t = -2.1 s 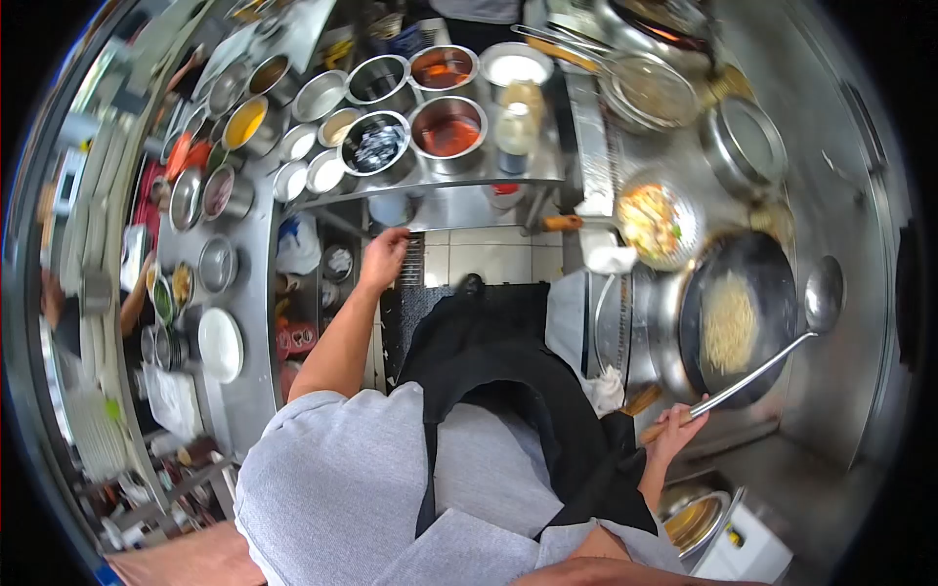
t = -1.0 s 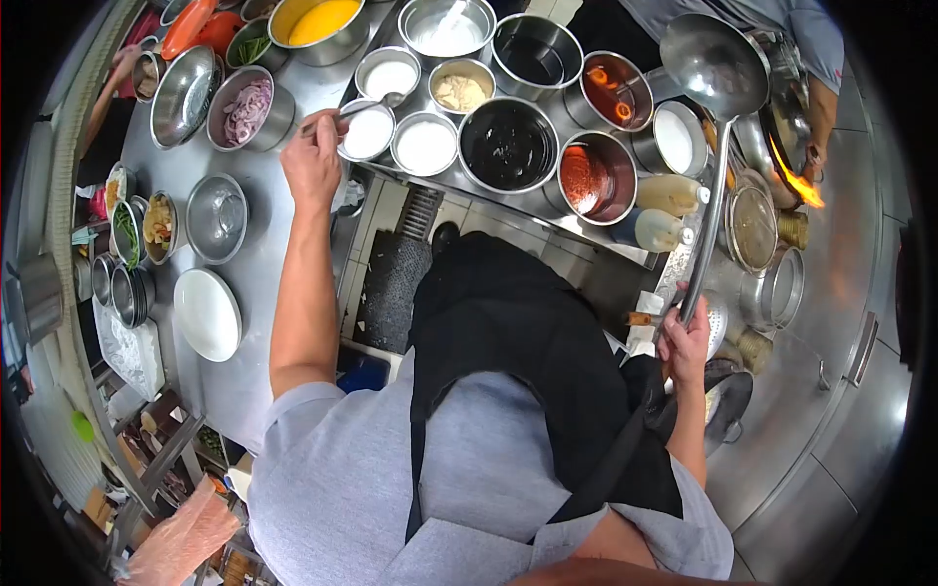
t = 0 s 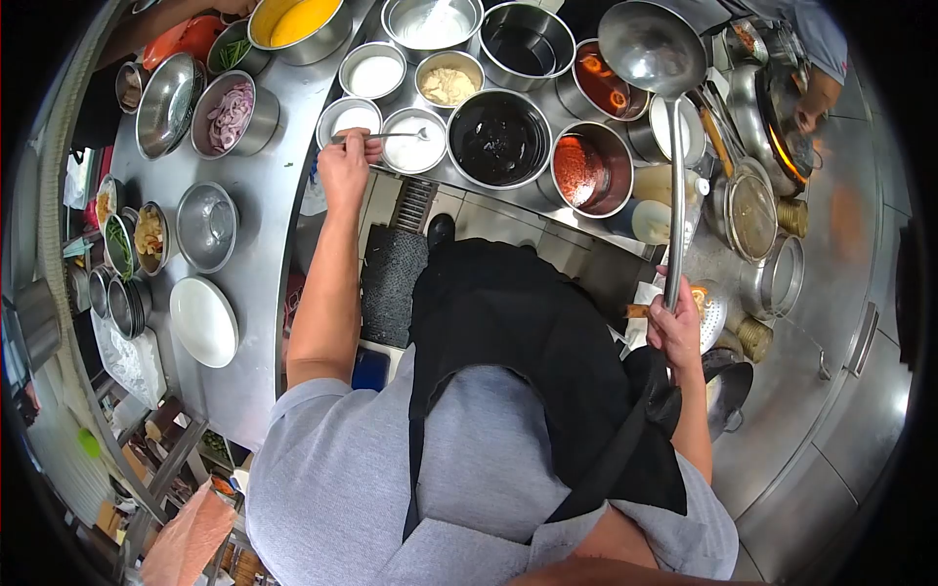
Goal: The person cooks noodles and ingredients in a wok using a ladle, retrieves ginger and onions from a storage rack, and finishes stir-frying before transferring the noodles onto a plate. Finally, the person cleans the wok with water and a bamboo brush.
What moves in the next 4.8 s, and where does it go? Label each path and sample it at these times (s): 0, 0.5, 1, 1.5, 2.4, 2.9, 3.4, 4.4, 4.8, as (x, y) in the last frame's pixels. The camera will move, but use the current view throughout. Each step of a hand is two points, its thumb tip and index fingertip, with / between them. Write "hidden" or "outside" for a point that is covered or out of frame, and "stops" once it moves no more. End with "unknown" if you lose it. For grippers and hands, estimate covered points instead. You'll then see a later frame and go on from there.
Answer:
long steel ladle with wooden grip: (677, 154) (590, 167) (619, 160) (641, 190) (605, 171) (597, 180) (588, 183) (586, 202) (586, 227)
small metal seasoning spoon: (387, 135) (363, 134) (420, 62) (422, 60) (406, 66) (349, 101) (378, 95) (324, 166) (324, 166)
left hand: (358, 130)/(372, 135) (328, 133)/(344, 133) (429, 60)/(428, 61) (431, 61)/(428, 65) (370, 63)/(387, 64) (313, 96)/(325, 95) (340, 90)/(352, 92) (358, 205)/(360, 203) (386, 233)/(388, 233)
right hand: (654, 306)/(660, 268) (648, 323)/(645, 259) (648, 320)/(655, 258) (641, 343)/(658, 289) (629, 325)/(639, 259) (633, 342)/(640, 273) (623, 342)/(635, 275) (624, 393)/(636, 317) (604, 368)/(612, 304)

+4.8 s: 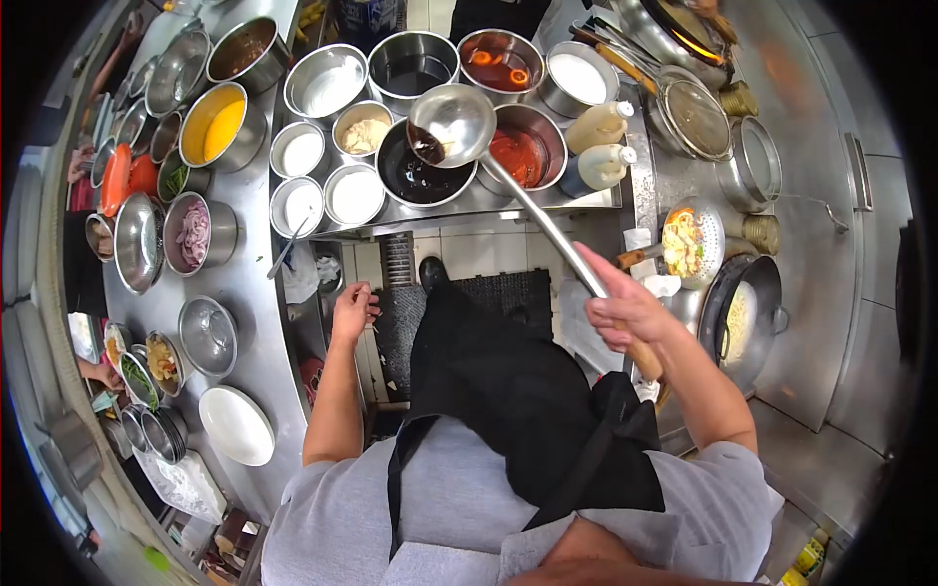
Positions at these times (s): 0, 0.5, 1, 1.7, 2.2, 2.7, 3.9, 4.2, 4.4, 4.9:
long steel ladle with wooden grip: (516, 190) (688, 321) (750, 431) (745, 381) (750, 371) (762, 393) (700, 184) (490, 97) (467, 87) (468, 68)
thick noodles: (736, 324) (736, 324) (736, 324) (732, 306) (740, 302) (738, 324) stops
left hand: (366, 285)/(370, 286) (451, 320)/(447, 322) (492, 334)/(498, 328) (447, 318)/(447, 315) (494, 273)/(503, 268) (534, 326)/(541, 323) (417, 328)/(426, 317) (372, 327)/(379, 310) (371, 345)/(377, 335) (373, 303)/(377, 289)
right hand: (595, 312)/(580, 250) (689, 410)/(681, 355) (724, 467)/(735, 448) (720, 401)/(731, 393) (718, 389)/(730, 382) (725, 415)/(746, 408) (725, 334)/(713, 274) (547, 178)/(527, 134) (528, 169)/(514, 115) (540, 150)/(525, 103)

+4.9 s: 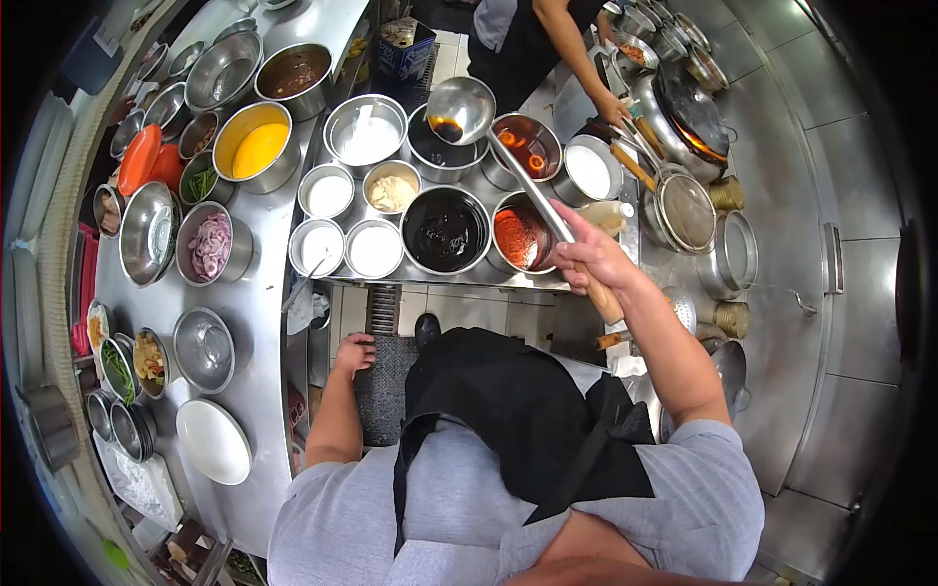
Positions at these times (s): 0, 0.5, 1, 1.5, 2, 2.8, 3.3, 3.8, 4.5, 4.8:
long steel ladle with wooden grip: (513, 167) (520, 165) (584, 194) (749, 420) (704, 458) (718, 475) (717, 467) (696, 455) (701, 446) (700, 465)
thick noodles: (704, 396) (704, 396) (704, 396) (704, 396) (704, 396) (704, 396) (704, 396) (705, 401) (707, 407) (716, 416)
squeeze bottle of amber oil: (597, 259) (597, 259) (597, 259) (597, 259) (612, 249) (729, 397) (725, 372) (647, 271) (607, 269) (607, 269)
left hand: (367, 351)/(372, 338) (368, 362)/(379, 353) (463, 332)/(475, 333) (594, 290)/(581, 245) (616, 276)/(602, 246) (721, 398)/(740, 390) (711, 378)/(733, 360) (643, 294)/(645, 249) (613, 229)/(601, 217) (631, 202)/(615, 195)
right hand: (561, 253)/(551, 206) (564, 258)/(557, 207) (632, 298)/(610, 253) (709, 480)/(725, 459) (672, 488)/(687, 479) (674, 516)/(689, 500) (682, 499)/(694, 485) (667, 496)/(682, 480) (663, 497)/(682, 479) (659, 487)/(678, 482)

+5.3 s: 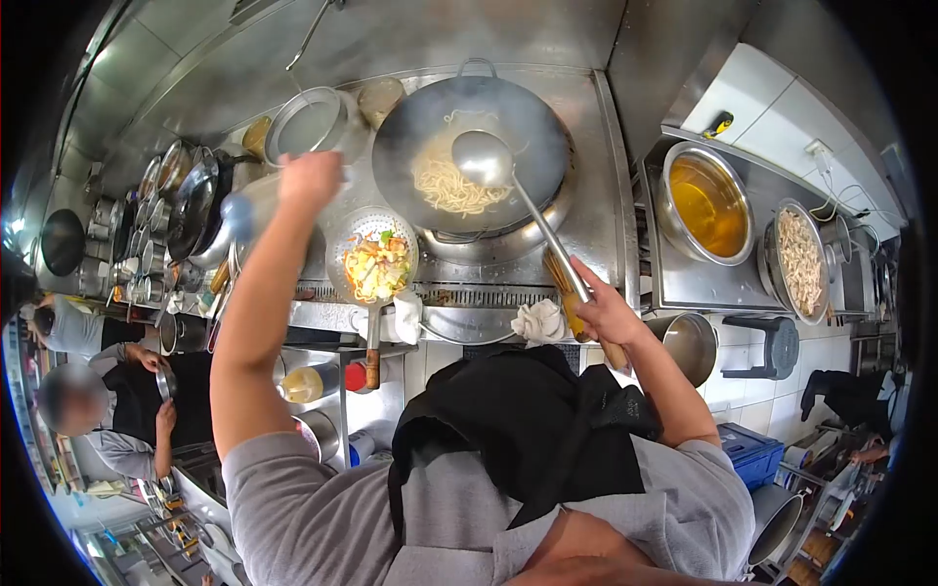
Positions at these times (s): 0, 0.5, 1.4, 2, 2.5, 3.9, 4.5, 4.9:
long steel ladle with wooden grip: (531, 208) (547, 211) (530, 188) (545, 173) (536, 161) (507, 211) (488, 194) (480, 219)
thick noodles: (460, 176) (460, 176) (460, 176) (460, 176) (445, 173) (436, 159) (432, 184) (418, 181)
squeeze bottle of dark sauce: (271, 201) (359, 123) (334, 198) (356, 202) (261, 347) (279, 372) stops
left hand: (333, 175)/(334, 175) (434, 120)/(432, 124) (396, 171)/(399, 169) (360, 166)/(353, 159) (237, 330)/(231, 329) (426, 382)/(425, 368) (423, 378)/(424, 369) (465, 358)/(456, 346)
right hand: (577, 310)/(574, 260) (588, 310)/(583, 264) (581, 283)/(572, 234) (574, 255)/(579, 211) (559, 237)/(563, 191) (551, 294)/(549, 244) (532, 256)/(538, 213) (517, 288)/(527, 247)

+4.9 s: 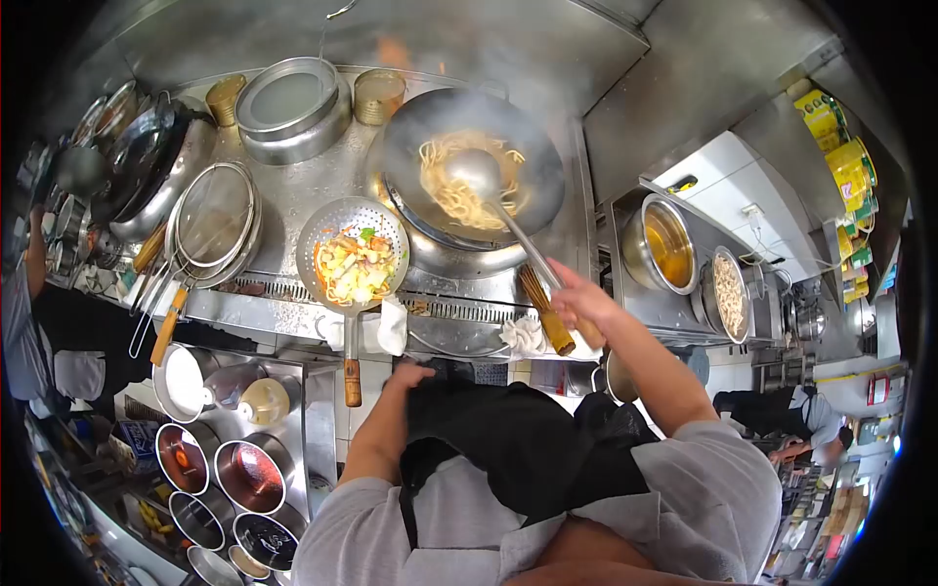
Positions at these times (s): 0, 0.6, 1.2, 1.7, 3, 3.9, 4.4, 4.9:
long steel ladle with wooden grip: (514, 230) (552, 209) (536, 209) (594, 263) (565, 211) (490, 255) (462, 236) (538, 231)
thick noodles: (469, 179) (501, 186) (516, 192) (538, 219) (502, 170) (491, 194) (491, 194) (493, 174)
large gray-white towel: hidden (425, 379) (455, 389) (449, 389) hidden hidden hidden hidden
left hand: (429, 374)/(414, 362) (413, 450)/(404, 442) (466, 451)/(454, 447) (448, 457)/(426, 442) (483, 245)/(483, 244) (355, 367)/(347, 360) (351, 361)/(346, 357) (413, 300)/(410, 283)
right hand: (551, 298)/(550, 262) (568, 271)/(568, 238) (585, 261)/(563, 231) (631, 336)/(632, 298) (586, 285)/(583, 248) (590, 316)/(553, 288) (535, 327)/(522, 276) (597, 323)/(585, 278)

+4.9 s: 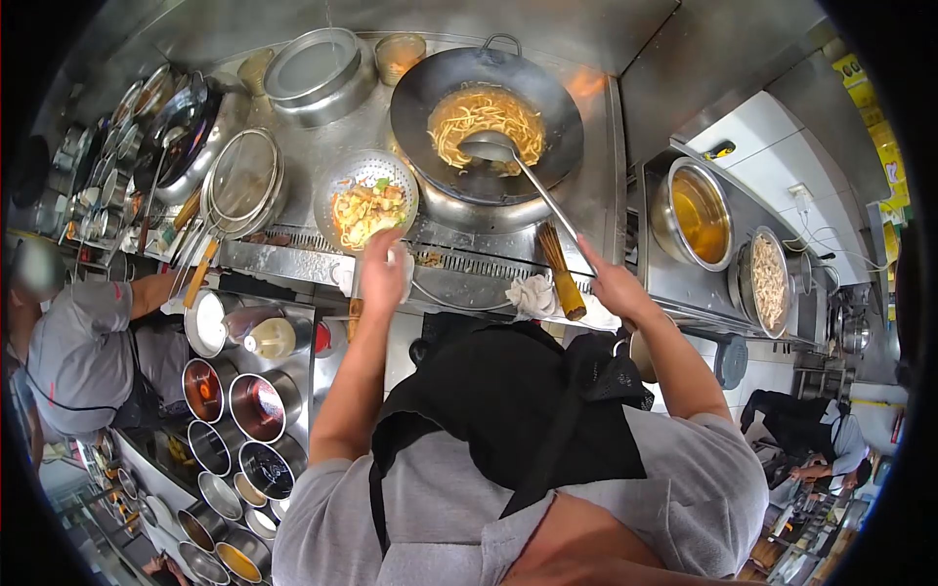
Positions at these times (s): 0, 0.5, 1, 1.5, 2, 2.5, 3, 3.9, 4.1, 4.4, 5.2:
long steel ladle with wooden grip: (535, 183) (546, 172) (549, 169) (479, 173) (450, 180) (527, 184) (539, 179) (428, 195) (503, 142) (567, 162) (526, 169)
left hand: (400, 248)/(398, 232) (489, 235)/(493, 196) (421, 260)/(412, 229) (358, 322)/(352, 311) (352, 322)/(348, 309) (363, 305)/(351, 287) (392, 294)/(383, 274) (400, 285)/(377, 263) (397, 292)/(377, 268) (372, 297)/(357, 276) (361, 306)/(351, 289)
right hand: (597, 286)/(585, 236) (585, 260)/(581, 212) (576, 247)/(575, 212) (562, 251)/(538, 214) (520, 284)/(504, 228) (584, 285)/(573, 237) (568, 253)/(568, 215) (498, 274)/(482, 223) (548, 237)/(545, 185) (572, 229)/(582, 188) (550, 239)/(551, 201)

